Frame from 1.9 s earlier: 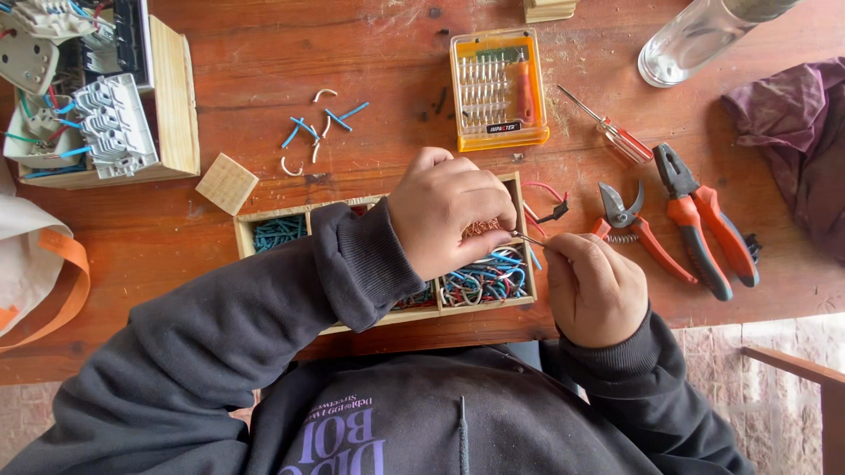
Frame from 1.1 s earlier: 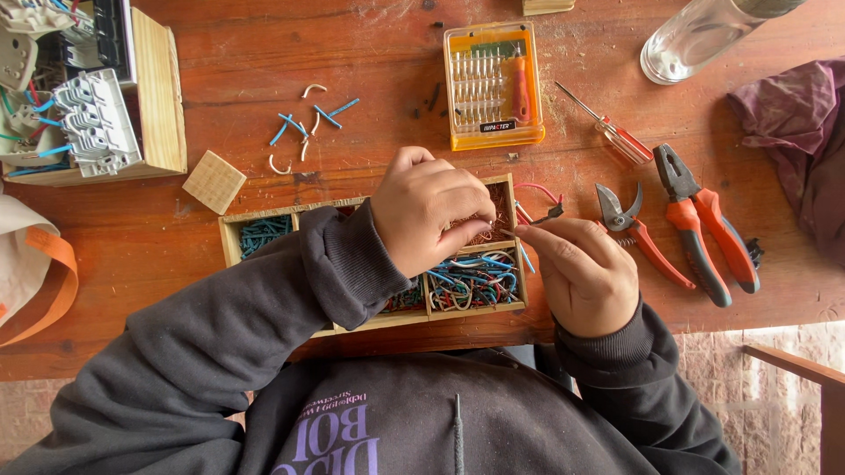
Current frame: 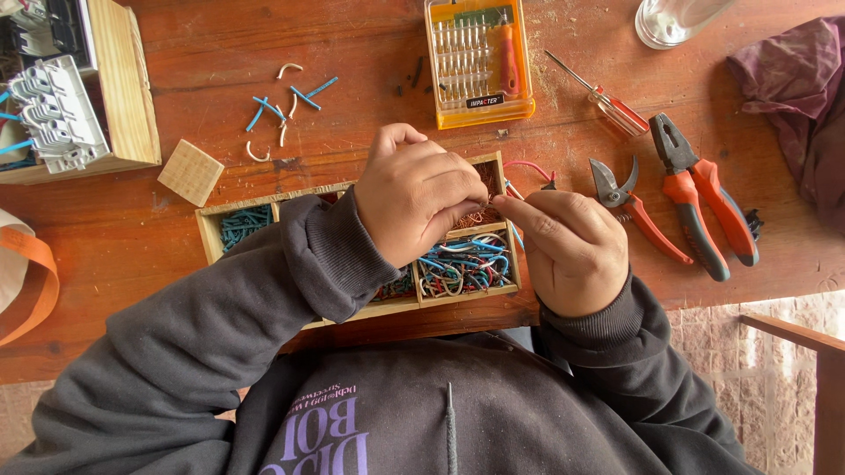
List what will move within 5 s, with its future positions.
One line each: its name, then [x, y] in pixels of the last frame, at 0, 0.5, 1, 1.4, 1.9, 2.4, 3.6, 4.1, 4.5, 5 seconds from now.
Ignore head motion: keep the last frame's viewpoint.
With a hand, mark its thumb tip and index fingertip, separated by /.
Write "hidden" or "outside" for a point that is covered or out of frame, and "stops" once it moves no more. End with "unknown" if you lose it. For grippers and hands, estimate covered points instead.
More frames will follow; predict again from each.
left hand: [488, 199]/[484, 200] [488, 196]/[479, 196] [491, 207]/[481, 204] [490, 204]/[479, 201] [494, 188]/[481, 194] [472, 200]/[486, 143] [498, 197]/[473, 201] [490, 190]/[477, 189] [505, 181]/[484, 183] [512, 180]/[495, 183]
right hand: [525, 210]/[498, 203] [512, 216]/[493, 202] [514, 218]/[502, 210] [509, 213]/[500, 209] [508, 210]/[498, 205] [516, 212]/[518, 212] [495, 215]/[496, 213] [515, 202]/[509, 203] [513, 205]/[514, 207] [520, 211]/[531, 215]

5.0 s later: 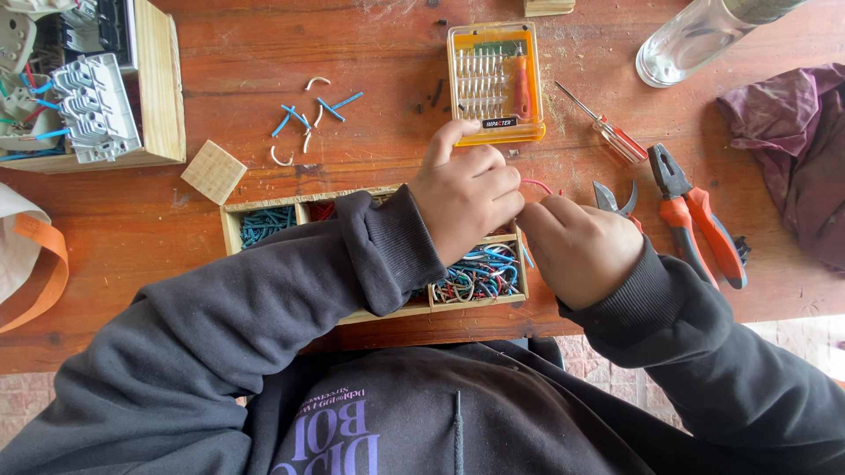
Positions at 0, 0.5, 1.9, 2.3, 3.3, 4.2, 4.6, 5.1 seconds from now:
metal tweezers: hidden hidden [509, 207] [502, 209] [502, 211] [427, 263] [399, 272] [398, 272]
short white wire piece: hidden hidden [494, 202] [488, 199] [470, 191] hidden hidden hidden
left hand: [526, 195]/[510, 197] [526, 209]/[512, 203] [500, 184]/[505, 187] [496, 185]/[500, 188] [468, 172]/[469, 189] [352, 227]/[365, 218] [112, 193]/[147, 187] [149, 193]/[187, 191]
right hand: [531, 225]/[541, 229] [539, 229]/[538, 233] [506, 212]/[515, 210] [508, 215]/[515, 216] [509, 217]/[509, 211] [445, 276]/[434, 268] [401, 277]/[411, 274] [405, 274]/[410, 279]

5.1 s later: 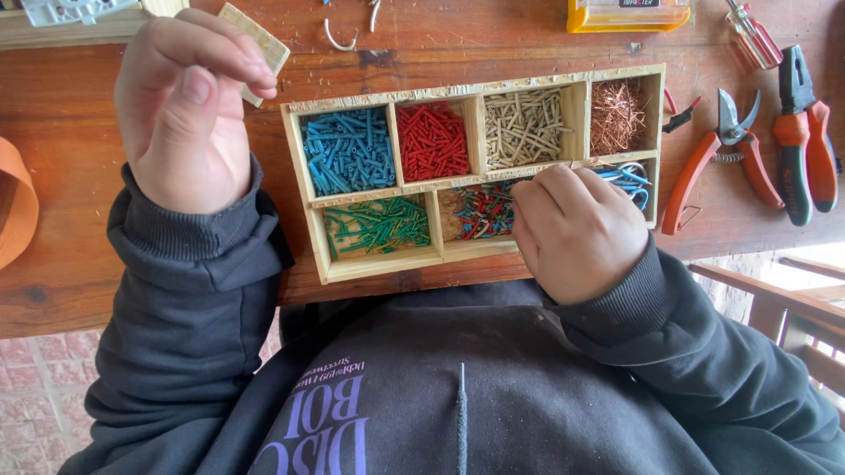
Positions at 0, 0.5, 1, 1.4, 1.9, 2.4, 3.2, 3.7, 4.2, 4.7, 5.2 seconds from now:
metal tweezers: [507, 199] [522, 227] [524, 233] hidden hidden hidden hidden hidden [550, 230] [560, 259] [529, 240]
short blue insulation piece: hidden hidden hidden hidden hidden hidden hidden hidden [532, 228] [541, 263] [511, 245]
left hand: [206, 73]/[248, 76] [256, 79]/[290, 83] [316, 94]/[336, 105] [316, 89]/[334, 102] [317, 91]/[337, 102] [317, 92]/[337, 103] [323, 100]/[342, 107] [325, 98]/[341, 109] [343, 114]/[359, 115] [548, 272]/[554, 264] [520, 255]/[526, 245]
right hand: [517, 201]/[524, 207] [545, 233]/[537, 222] [547, 235]/[539, 228] [515, 225]/[513, 219] [512, 223]/[504, 222] [506, 220]/[507, 218] [511, 216]/[503, 217] [505, 210]/[509, 227] [576, 228]/[570, 218] [586, 255]/[577, 243] [558, 233]/[553, 225]

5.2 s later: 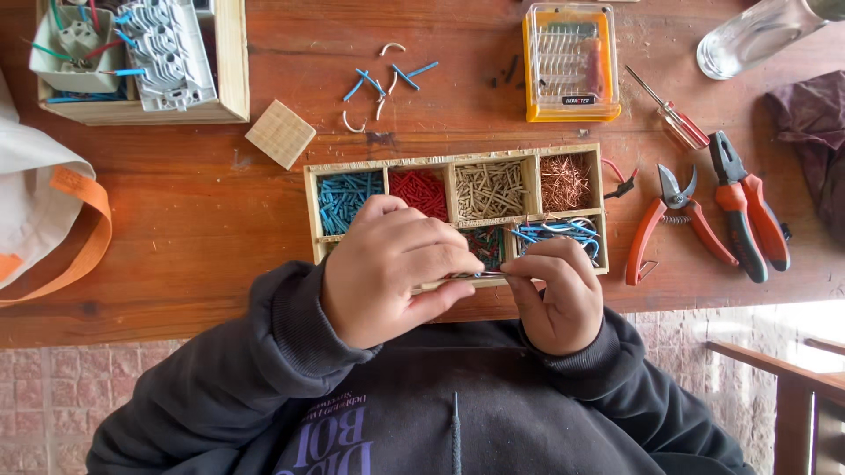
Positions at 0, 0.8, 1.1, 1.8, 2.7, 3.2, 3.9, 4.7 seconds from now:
metal tweezers: [492, 274] [404, 214] [404, 217] hidden hidden [484, 261] hidden hidden
short blue insulation piece: [473, 274] [384, 208] hidden hidden hidden hidden hidden hidden
left hand: [475, 279]/[478, 270] [333, 185]/[349, 182] [361, 221]/[371, 207] [320, 166]/[336, 170] stops
right hand: [516, 269]/[511, 263] [424, 219]/[417, 210] [413, 222]/[404, 198] [470, 263]/[461, 253] [465, 256]/[457, 253] [504, 258]/[491, 256] [448, 251]/[442, 248] [475, 264]/[470, 260]

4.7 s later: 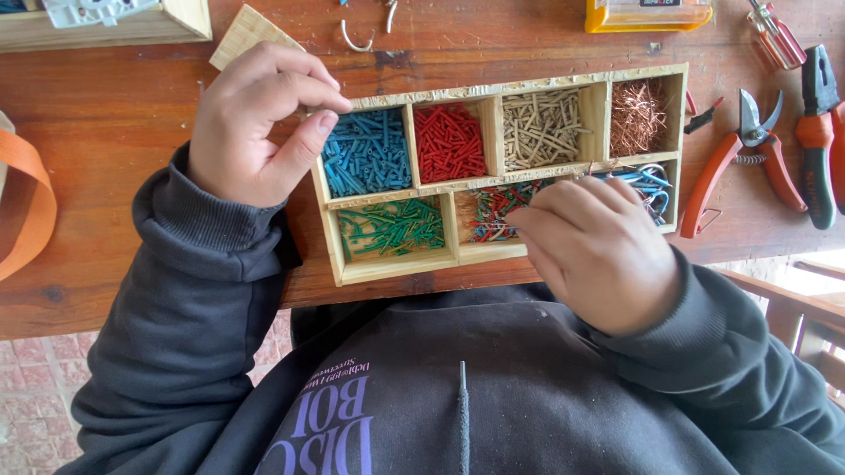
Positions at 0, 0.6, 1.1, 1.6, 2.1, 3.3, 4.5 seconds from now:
metal tweezers: hidden hidden [560, 262] [508, 175] [518, 212] [514, 241] hidden
short red insulation piece: hidden hidden [551, 269] [479, 163] hidden hidden hidden
right hand: [522, 226]/[514, 221] [529, 219]/[515, 225] [568, 242]/[569, 236] [525, 177]/[516, 173] [538, 218]/[532, 213] [544, 249]/[535, 234] [560, 196]/[540, 198]

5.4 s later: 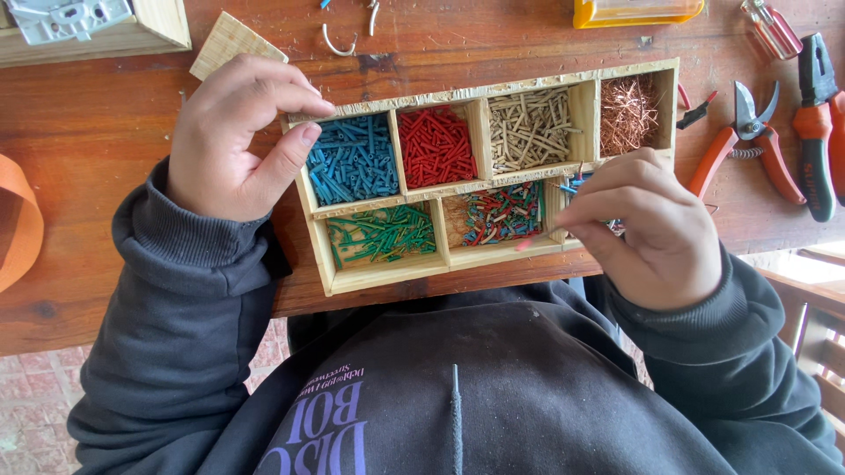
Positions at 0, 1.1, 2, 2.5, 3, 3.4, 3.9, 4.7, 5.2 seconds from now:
metal tweezers: [543, 235] hidden [456, 206] [480, 210] [479, 205] hidden hidden hidden hidden
right hand: [566, 213]/[560, 213] [546, 193]/[530, 186] [470, 231]/[458, 217] [492, 231]/[493, 226] [497, 225]/[487, 218] [490, 222]/[485, 216] [506, 231]/[498, 221] [503, 214]/[503, 230] [524, 220]/[502, 227]

